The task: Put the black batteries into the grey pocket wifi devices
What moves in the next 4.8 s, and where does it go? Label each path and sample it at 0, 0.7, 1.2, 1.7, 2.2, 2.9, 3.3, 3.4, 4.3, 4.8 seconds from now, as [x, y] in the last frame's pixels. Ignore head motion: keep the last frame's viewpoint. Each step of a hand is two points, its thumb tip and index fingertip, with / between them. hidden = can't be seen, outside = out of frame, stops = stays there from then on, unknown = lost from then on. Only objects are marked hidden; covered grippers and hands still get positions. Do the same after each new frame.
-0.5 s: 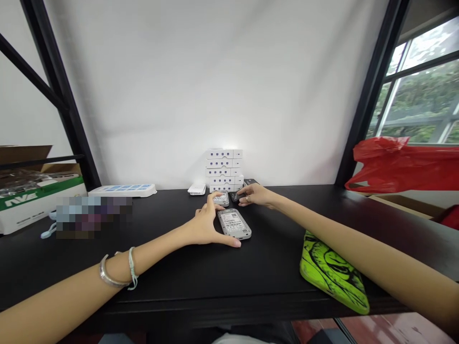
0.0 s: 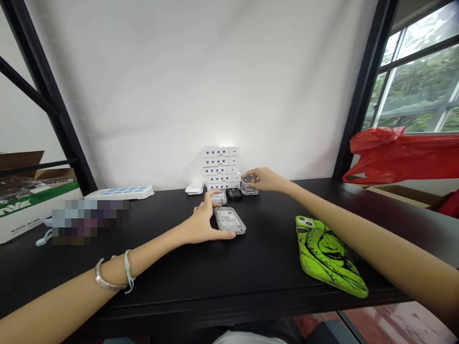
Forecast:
grey pocket wifi device: [229, 221] [219, 192] stops
grey pocket wifi device: [249, 183] [250, 181] [251, 181] [241, 193] [230, 222] [235, 227] [236, 227] [235, 224] [230, 223] [230, 223]
black battery: [248, 178] [249, 179] [250, 179] [239, 190] [228, 217] [233, 221] [233, 217] [234, 213] [234, 190] [234, 191]
left hand: [234, 234]/[221, 193] [220, 201]/[217, 180] [218, 201]/[215, 180] [229, 216]/[217, 181] [230, 236]/[225, 192] [236, 243]/[227, 191] [239, 242]/[227, 192] [237, 239]/[223, 191] [357, 291]/[321, 237] [250, 232]/[239, 210]
right hand: [248, 187]/[243, 180] [249, 180]/[256, 184] [252, 182]/[259, 181] [246, 191]/[240, 178] [232, 224]/[229, 208] [228, 229]/[231, 213] [235, 218]/[226, 199] [234, 208]/[230, 194] [232, 193]/[236, 190] [235, 189]/[239, 188]

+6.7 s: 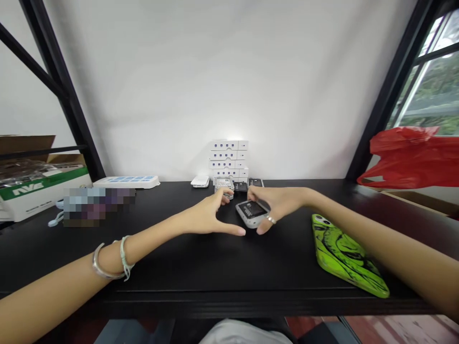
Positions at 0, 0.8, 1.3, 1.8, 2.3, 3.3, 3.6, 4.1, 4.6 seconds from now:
grey pocket wifi device: [252, 213] [243, 223] [243, 222] [242, 221] [242, 222] [225, 182] [225, 180] stops
grey pocket wifi device: [256, 183] [256, 183] [256, 183] hidden hidden [257, 184] [266, 184] [241, 221] [239, 220]
black battery: [251, 209] [240, 215] [249, 183] [240, 185] stops
black battery: [256, 182] [256, 182] hidden hidden hidden [256, 182] [265, 183] [240, 217] [238, 216]
left hand: [242, 231]/[235, 194] [244, 244]/[234, 197] [247, 244]/[233, 198] [246, 245]/[234, 198] [245, 244]/[234, 198] [227, 187]/[218, 165] [225, 185]/[217, 165] [245, 243]/[239, 195] [245, 242]/[237, 195]
right hand: [264, 231]/[254, 204] [246, 235]/[239, 206] [247, 184]/[252, 175] [239, 186]/[244, 183] [240, 197]/[245, 185] [256, 193]/[255, 174] [267, 192]/[264, 176] [256, 239]/[244, 211] [251, 237]/[238, 208]

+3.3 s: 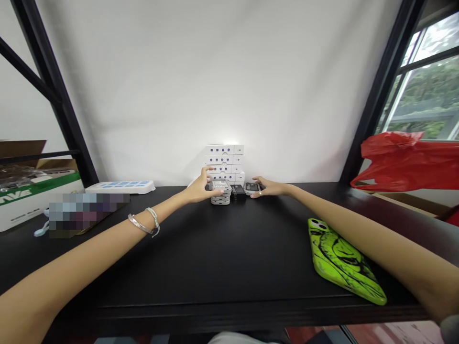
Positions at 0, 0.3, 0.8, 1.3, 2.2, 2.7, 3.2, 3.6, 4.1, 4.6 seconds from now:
grey pocket wifi device: [253, 188] [262, 189] [236, 227] [235, 226] [237, 226] [237, 225] [222, 183] [220, 181] [220, 181] [217, 178]
black battery: [252, 186] [261, 187] [236, 223] [235, 222] [238, 199] [237, 187] stops
left hand: [224, 192]/[215, 170] [221, 190]/[213, 170] [241, 250]/[235, 200] [242, 249]/[233, 200] [238, 247]/[227, 197] [239, 248]/[228, 200] [226, 194]/[216, 168] [214, 175]/[203, 169] [209, 177]/[204, 188] [211, 180]/[203, 183]
right hand: [253, 197]/[251, 178] [263, 197]/[260, 180] [253, 246]/[241, 216] [248, 244]/[234, 213] [246, 204]/[240, 185] [236, 188]/[244, 183] [263, 186]/[271, 184] [264, 194]/[272, 192] [266, 204]/[275, 200] [264, 199]/[271, 196]

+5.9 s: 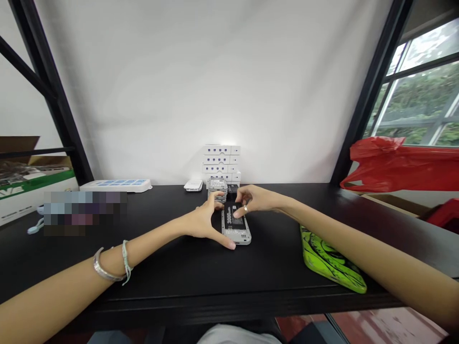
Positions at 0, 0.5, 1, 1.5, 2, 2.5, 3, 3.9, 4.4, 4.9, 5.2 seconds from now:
grey pocket wifi device: hidden hidden hidden hidden hidden [217, 187] [217, 187] [217, 187] [217, 189] [215, 190] [221, 215]
grey pocket wifi device: [217, 184] [217, 184] [217, 184] [217, 184] [217, 193] [227, 226] [233, 225] [265, 186] [249, 185] stops
grey pocket wifi device: [236, 226] [236, 225] [249, 189] stops
black battery: [232, 188] [232, 188] [232, 188] [232, 188] [235, 188] [238, 188] [232, 219] [265, 183] [249, 183] stops
black battery: [235, 216] [235, 222] [249, 186] [248, 186] [248, 186] [247, 186] [247, 187] [247, 187] hidden hidden hidden
left hand: [231, 247]/[224, 193] [234, 247]/[227, 194] [236, 224]/[229, 202] [217, 180]/[210, 184] [211, 190]/[203, 199] [223, 235]/[220, 205] [229, 240]/[223, 200] [233, 227]/[224, 199] [218, 184]/[213, 189] [211, 184]/[203, 190] [215, 202]/[207, 210]
right hand: [235, 219]/[239, 207] [247, 250]/[221, 211] [255, 198]/[249, 183] [252, 188]/[250, 181] [238, 198]/[233, 188] [242, 199]/[236, 181] [235, 228]/[225, 209] [269, 195]/[259, 179] [252, 192]/[244, 177] [238, 199]/[233, 188] [237, 202]/[235, 194]

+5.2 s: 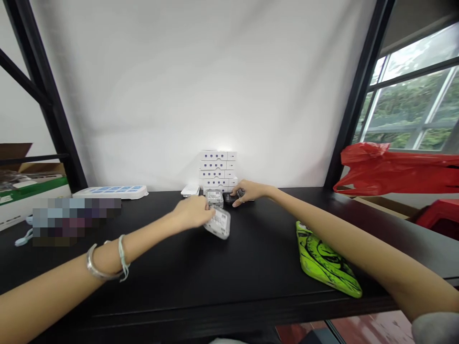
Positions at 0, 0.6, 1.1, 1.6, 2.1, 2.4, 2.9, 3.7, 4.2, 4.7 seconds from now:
grey pocket wifi device: [214, 197] [214, 197] [214, 197] [214, 199] [214, 207] [225, 234] stops
grey pocket wifi device: [218, 222] [226, 231] [242, 226] [252, 210] stops
black battery: hidden hidden [230, 197] [230, 197] [229, 196] [229, 197] [228, 199] [226, 210] [224, 220] [224, 220]
black battery: [231, 197] [225, 221] [241, 222] [252, 207] stops
left hand: [212, 209]/[204, 217] [222, 253]/[216, 214] [226, 248]/[220, 208] [213, 195]/[205, 199] [209, 206]/[199, 214] [223, 230]/[204, 239] [228, 259]/[223, 217] [236, 253]/[221, 208] stops
right hand: [234, 208]/[232, 200] [228, 236]/[219, 211] [255, 245]/[229, 214] [260, 224]/[246, 207] [236, 203]/[230, 194] [236, 209]/[228, 198] [232, 211]/[231, 200] unknown

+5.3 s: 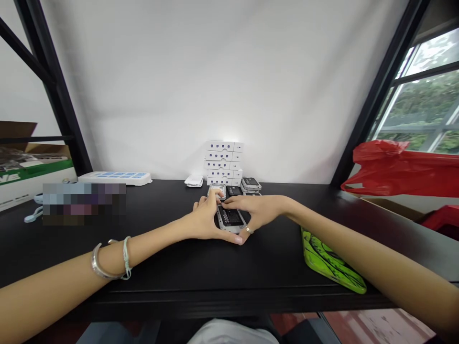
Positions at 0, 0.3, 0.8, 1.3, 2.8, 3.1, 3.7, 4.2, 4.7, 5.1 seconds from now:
grey pocket wifi device: [232, 220] [255, 190] [251, 180] hidden [252, 180] stops
grey pocket wifi device: [258, 202] [258, 202] [258, 202] [258, 202] [258, 202] [258, 202] [258, 202] [258, 202] [258, 202] [244, 207]
grey pocket wifi device: [217, 192] [217, 192] [219, 190] [220, 193] [229, 228] [229, 227] [231, 226] [255, 173] stops
black battery: [230, 216] [254, 188] [250, 177] hidden [252, 178] [252, 178] [252, 178] hidden hidden hidden
black battery: [257, 199] [257, 199] [257, 199] [257, 199] [257, 199] [257, 199] [257, 199] [257, 199] [257, 199] [245, 204]
black battery: [233, 191] [233, 191] [233, 191] [233, 189] [225, 209] [227, 220] [231, 222] [255, 170] [252, 173] [252, 173]
left hand: [238, 238]/[223, 199] [216, 186]/[216, 190] [229, 198]/[226, 183] [224, 204]/[222, 177] [229, 245]/[221, 181] [232, 244]/[220, 180] [231, 242]/[224, 184] [225, 200]/[218, 194] [227, 206]/[222, 203] [232, 220]/[228, 203]
right hand: [243, 244]/[220, 211] [261, 204]/[245, 186] [250, 188]/[243, 174] [237, 195]/[233, 184] [226, 223]/[217, 200] [226, 231]/[217, 212] [240, 251]/[217, 213] [257, 182]/[254, 170] [255, 181]/[265, 180] [249, 222]/[251, 206]

